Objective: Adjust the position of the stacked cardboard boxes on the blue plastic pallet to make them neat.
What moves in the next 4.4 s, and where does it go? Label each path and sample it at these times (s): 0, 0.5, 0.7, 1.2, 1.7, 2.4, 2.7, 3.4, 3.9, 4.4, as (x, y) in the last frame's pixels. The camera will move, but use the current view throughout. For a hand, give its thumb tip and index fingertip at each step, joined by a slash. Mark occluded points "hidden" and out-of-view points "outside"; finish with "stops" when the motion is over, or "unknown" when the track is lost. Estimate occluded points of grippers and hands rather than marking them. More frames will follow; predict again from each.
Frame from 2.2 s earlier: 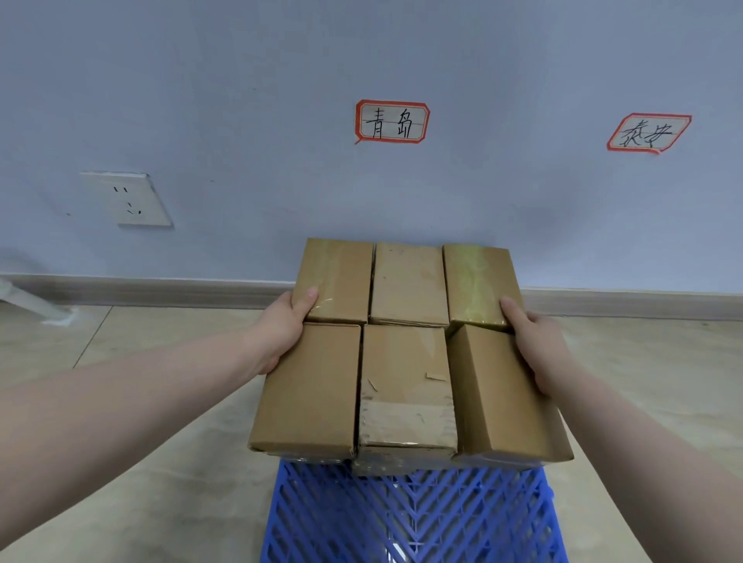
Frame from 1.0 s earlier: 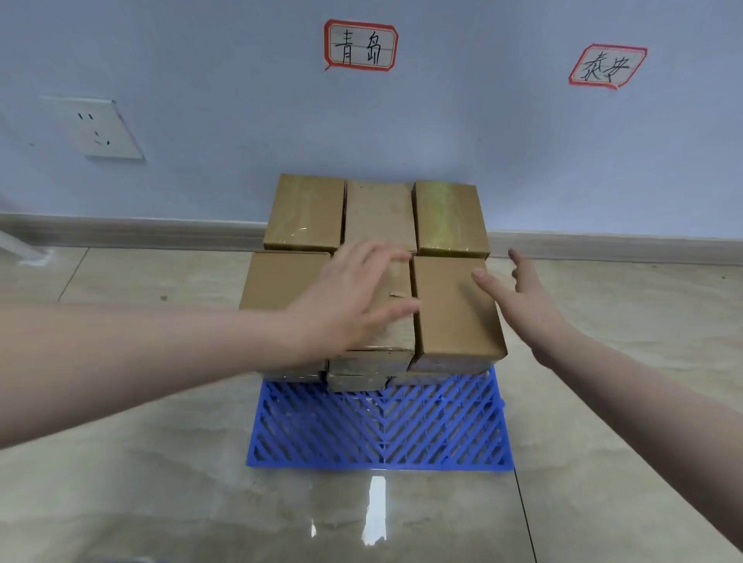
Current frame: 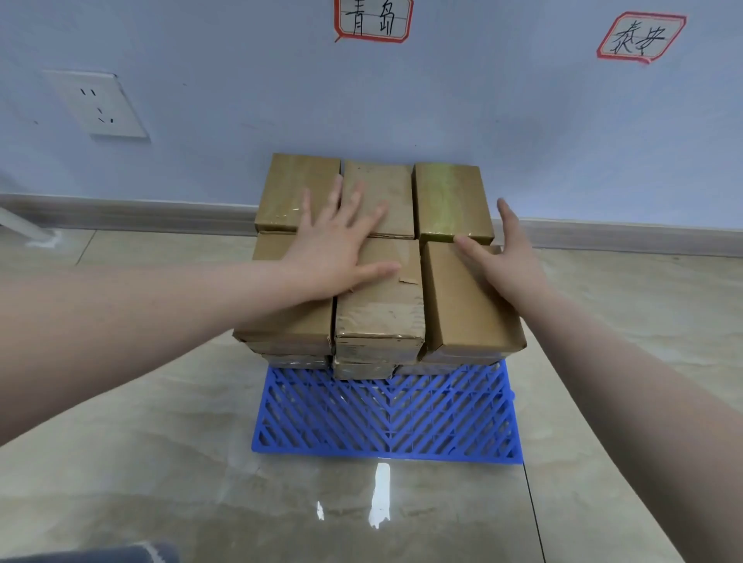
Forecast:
left hand: (401, 265)/(385, 197) (363, 249)/(338, 191) (365, 244)/(338, 185) (375, 424)/(356, 445) (345, 357)/(344, 366) (392, 356)/(369, 358) (404, 342)/(372, 354) (417, 329)/(388, 338) (435, 329)/(417, 339) (470, 360)/(430, 379)
right hand: (455, 234)/(500, 195) (445, 262)/(492, 212) (444, 263)/(491, 215) (405, 378)/(387, 405) (401, 367)/(400, 380) (398, 357)/(390, 373) (482, 375)/(493, 374) (472, 334)/(489, 327) (446, 344)/(482, 330) (492, 330)/(518, 333)

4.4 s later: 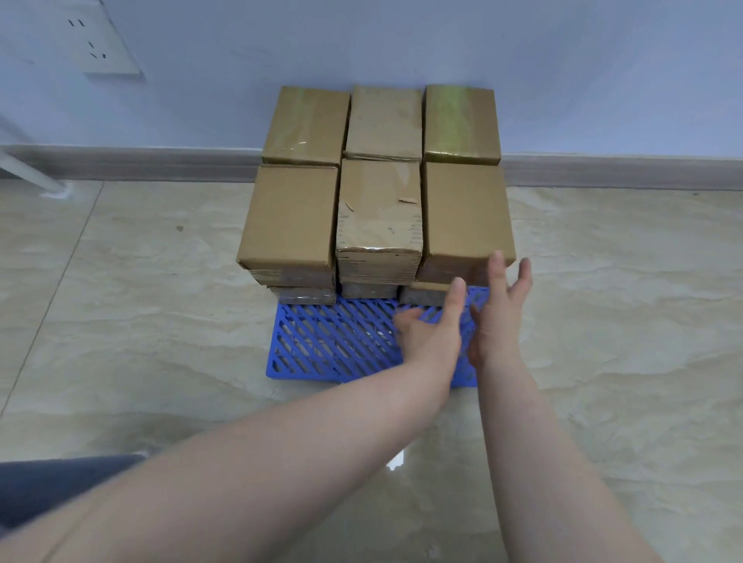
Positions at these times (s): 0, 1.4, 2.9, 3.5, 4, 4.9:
plain brown cardboard box: (467, 214) (467, 214) (481, 223) (480, 223) (470, 223) (470, 215)
left hand: (465, 279)/(430, 306) (291, 273)/(283, 245) (295, 124)/(293, 137) (307, 123)/(260, 122) (363, 169)/(327, 126) (384, 271)/(380, 187)
right hand: (490, 253)/(518, 261) (316, 271)/(325, 292) (467, 136)/(472, 152) (485, 135)/(527, 146) (458, 193)/(479, 213) (420, 268)/(452, 179)

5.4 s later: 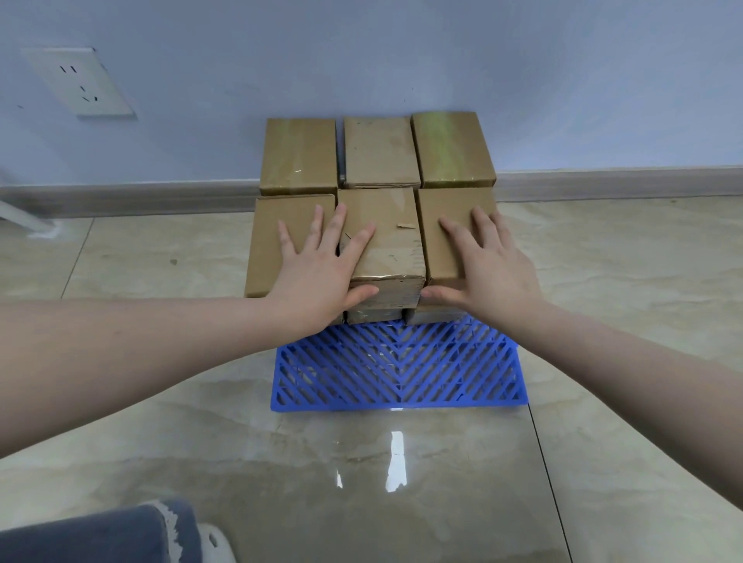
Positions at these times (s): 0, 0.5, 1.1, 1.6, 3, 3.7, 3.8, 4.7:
left hand: (379, 283)/(371, 218) (312, 173)/(262, 138) (318, 163)/(285, 169) (317, 161)/(259, 161) (399, 264)/(386, 309) (410, 263)/(391, 325) (439, 266)/(423, 328) (383, 238)/(346, 187)
right hand: (420, 289)/(448, 213) (433, 232)/(485, 174) (422, 161)/(490, 155) (419, 165)/(496, 145) (458, 263)/(465, 293) (489, 274)/(507, 288) (511, 267)/(531, 281) (450, 183)/(486, 172)

